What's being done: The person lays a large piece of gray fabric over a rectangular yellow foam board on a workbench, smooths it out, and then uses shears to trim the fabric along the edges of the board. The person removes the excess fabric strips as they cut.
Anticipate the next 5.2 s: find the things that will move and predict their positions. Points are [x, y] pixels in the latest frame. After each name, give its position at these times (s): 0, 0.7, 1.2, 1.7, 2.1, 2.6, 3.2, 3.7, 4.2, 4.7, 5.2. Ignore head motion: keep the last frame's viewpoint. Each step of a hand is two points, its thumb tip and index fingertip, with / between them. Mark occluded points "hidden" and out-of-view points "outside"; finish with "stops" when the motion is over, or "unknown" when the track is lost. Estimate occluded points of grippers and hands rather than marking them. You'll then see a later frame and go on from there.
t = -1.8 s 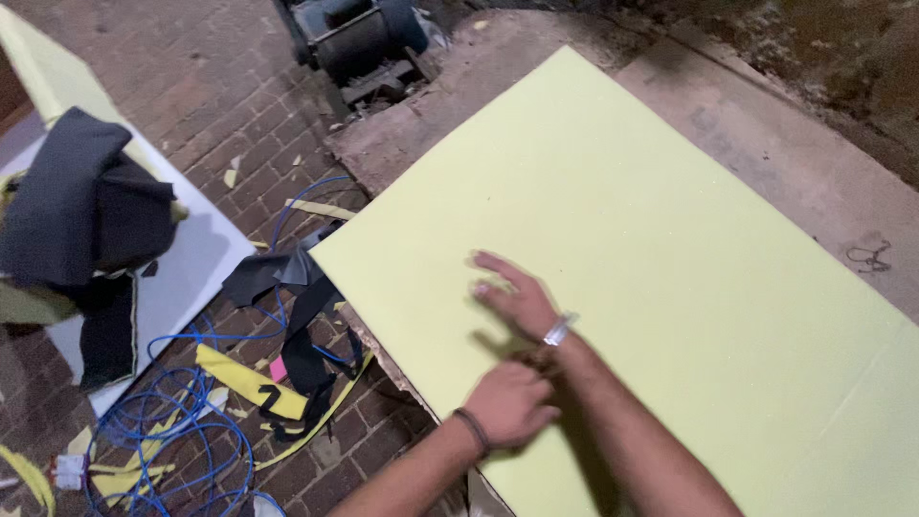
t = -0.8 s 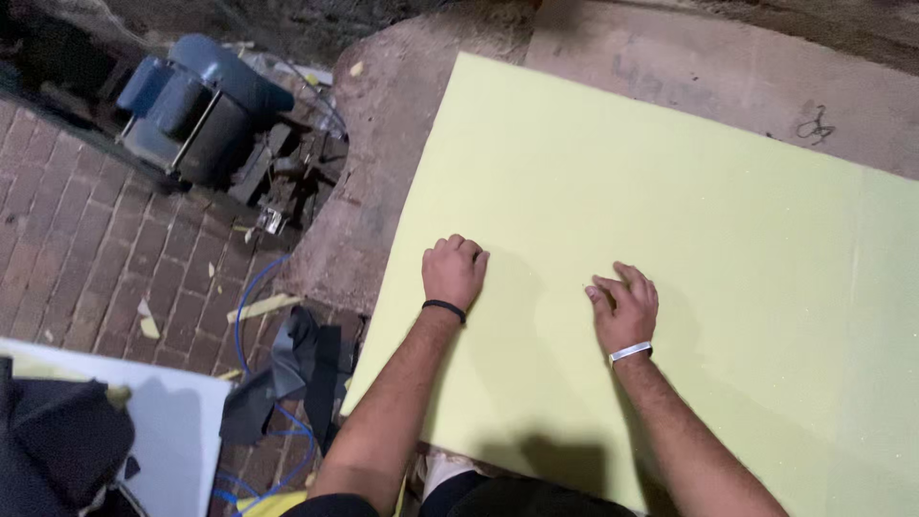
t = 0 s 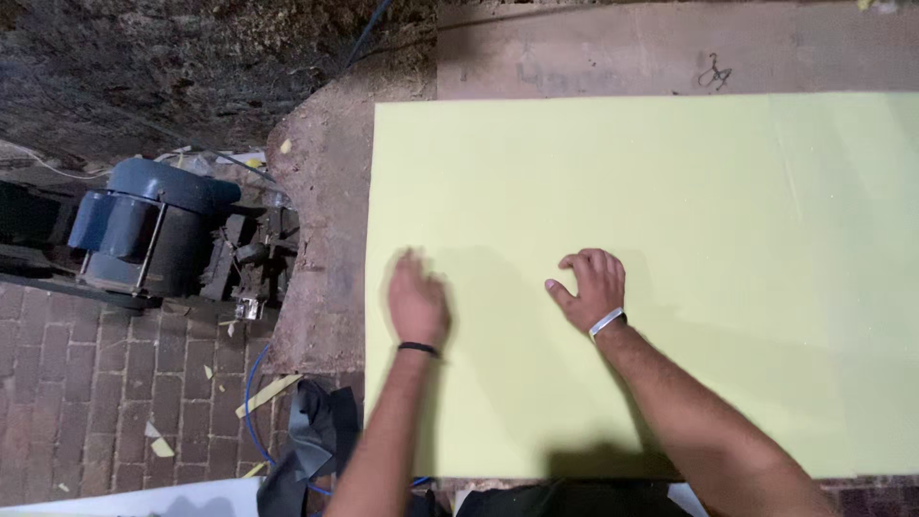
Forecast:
yellow foam sheet with black backing: [661, 280] [661, 280] [661, 280] [661, 280] [661, 280] [877, 211] [808, 213] [841, 213] [840, 211] [800, 170] [800, 170]
left hand: [433, 280]/[414, 256] [557, 261]/[555, 263] [646, 384]/[653, 406] [797, 407]/[774, 389] outside outside outside outside outside outside outside
right hand: [551, 284]/[565, 267] [643, 347]/[633, 335] [683, 356]/[676, 354] [883, 304]/[877, 291] outside outside outside outside outside outside outside

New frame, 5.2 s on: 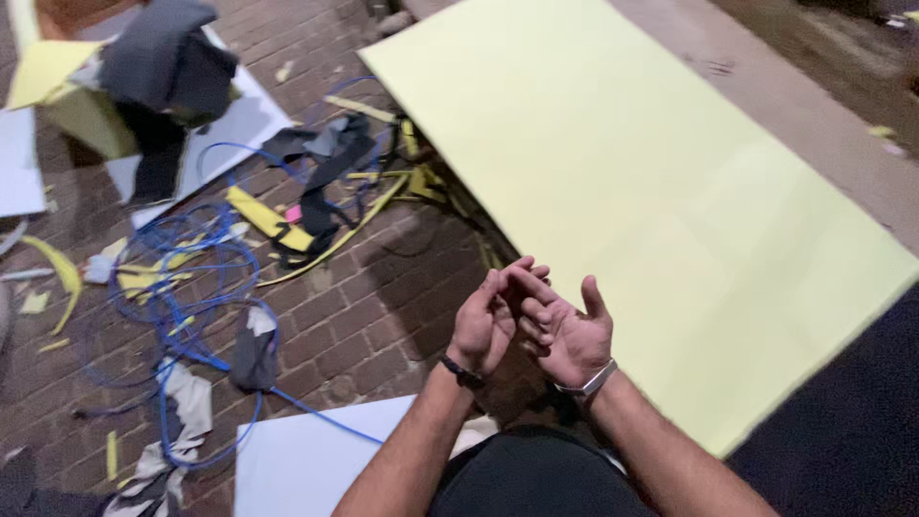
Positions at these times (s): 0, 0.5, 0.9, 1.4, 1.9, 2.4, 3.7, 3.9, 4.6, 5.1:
gray leather-like fabric: [169, 60] [169, 60] [169, 60] [169, 60] [169, 60] [169, 60] [224, 31] [202, 4] outside outside
left hand: [491, 271]/[531, 263] [315, 189]/[340, 215] [236, 114]/[258, 105] [135, 73]/[159, 88] [122, 15]/[145, 5] outside [195, 75]/[196, 75] [194, 43]/[197, 42] outside [215, 32]/[253, 50]
right hand: [594, 273]/[512, 274] [382, 192]/[357, 216] [279, 95]/[242, 112] [174, 57]/[156, 70] outside/[132, 14] outside outside/[192, 6] [196, 11]/[208, 22] [204, 20]/[217, 16] [195, 9]/[224, 29]

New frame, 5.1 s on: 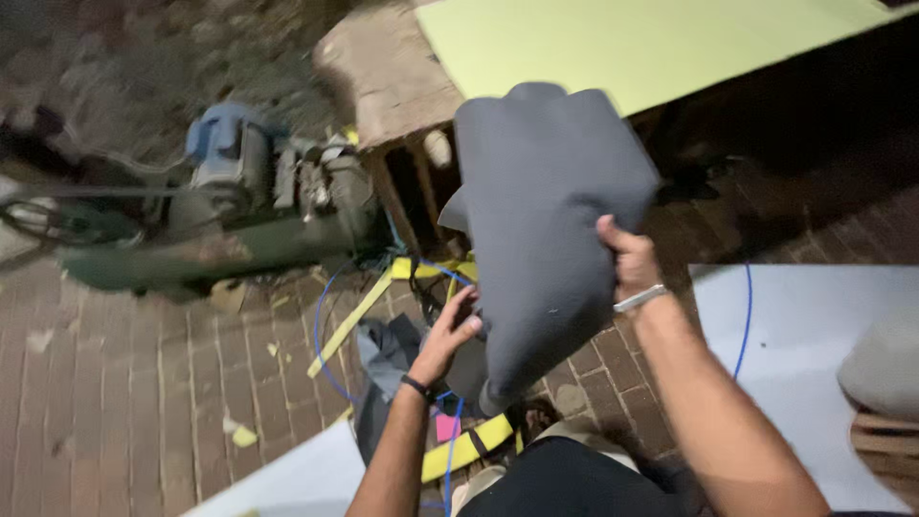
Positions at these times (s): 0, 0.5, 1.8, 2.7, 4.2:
gray leather-like fabric: [546, 230] [852, 149] outside [611, 38] [670, 23]
left hand: [467, 323]/[471, 295] [704, 274]/[668, 240] outside [522, 135]/[509, 150] [705, 82]/[669, 61]
right hand: [604, 218]/[583, 223] outside outside outside [782, 15]/[787, 26]

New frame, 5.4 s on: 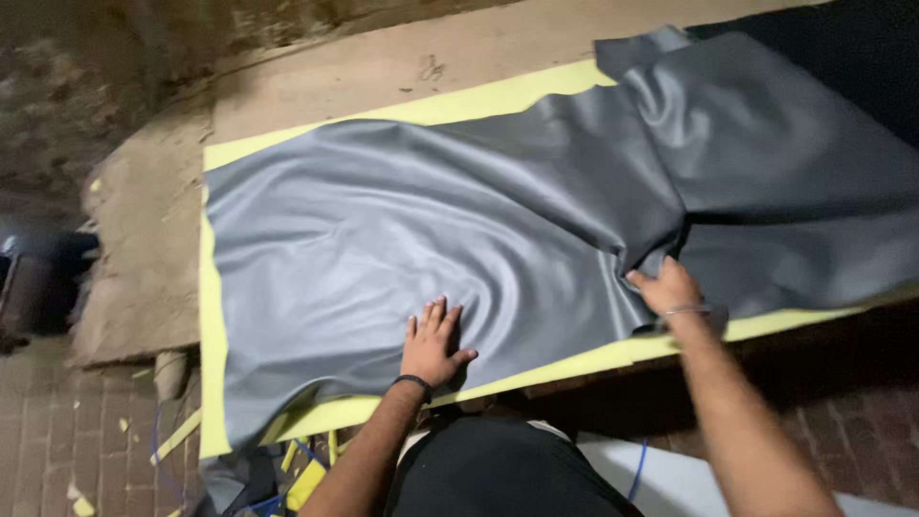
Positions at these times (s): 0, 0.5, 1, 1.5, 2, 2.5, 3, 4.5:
gray leather-like fabric: [546, 223] [492, 244] [455, 264] [399, 284] [416, 279] [424, 304] [420, 309] [404, 310]
left hand: [473, 355]/[455, 306] [406, 354]/[397, 333] [243, 395]/[225, 408] [171, 332]/[178, 331] [200, 364]/[201, 369] [201, 397]/[203, 399] [198, 404]/[193, 405] [200, 408]/[195, 409]
right hand: [633, 273]/[668, 258] [616, 279]/[611, 291] [449, 389]/[455, 403] [462, 376]/[486, 379] [496, 363]/[513, 361] [506, 385]/[515, 390] [496, 392]/[504, 396] [500, 396]/[506, 394]

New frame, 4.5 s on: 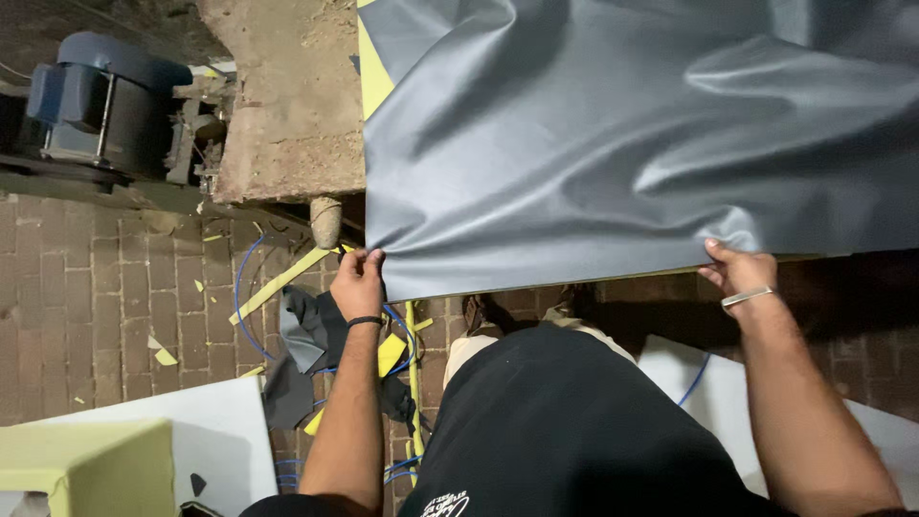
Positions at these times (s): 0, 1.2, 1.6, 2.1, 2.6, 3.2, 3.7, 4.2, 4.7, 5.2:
gray leather-like fabric: [625, 144] [630, 136] [606, 135] [580, 113] [575, 119] [601, 115] stops
left hand: [379, 253]/[367, 255] [388, 55]/[366, 59] [374, 23]/[367, 34] outside/[335, 5] [345, 2]/[340, 13] [570, 97]/[558, 63] outside [452, 50]/[414, 31] [462, 179]/[432, 148] [400, 248]/[370, 243]
right hand: [711, 242]/[712, 242] outside outside outside outside [560, 92]/[550, 63] outside outside [527, 155]/[514, 124] [543, 276]/[538, 230]

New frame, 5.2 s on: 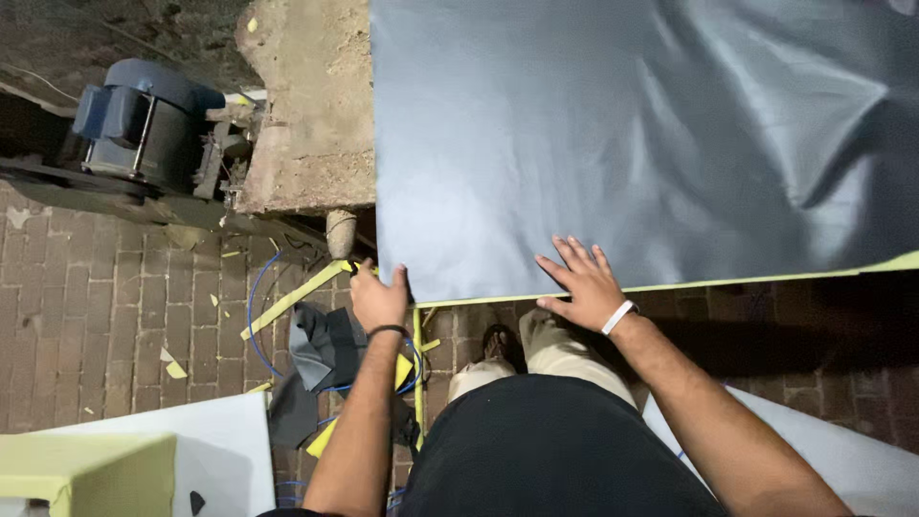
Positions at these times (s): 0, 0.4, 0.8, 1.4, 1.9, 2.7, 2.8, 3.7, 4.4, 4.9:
gray leather-like fabric: [646, 144] [649, 149] [651, 145] [653, 148] [655, 146] [658, 134] [665, 140] [628, 138] [603, 148] [635, 130]
left hand: [404, 267]/[376, 261] [375, 250]/[372, 260] [367, 240]/[375, 248] [381, 261]/[379, 267] [401, 280]/[393, 285] [440, 252]/[404, 232] [467, 215]/[432, 186] [453, 44]/[437, 11] [453, 26]/outside [449, 13]/outside
right hand: [542, 302]/[539, 257] [676, 279]/[712, 273] [689, 276]/[728, 281] [743, 259]/[758, 266] [727, 277]/[735, 276] [721, 268]/[724, 270] [727, 262]/[727, 261] [481, 77]/[486, 39] outside [494, 76]/[487, 39]

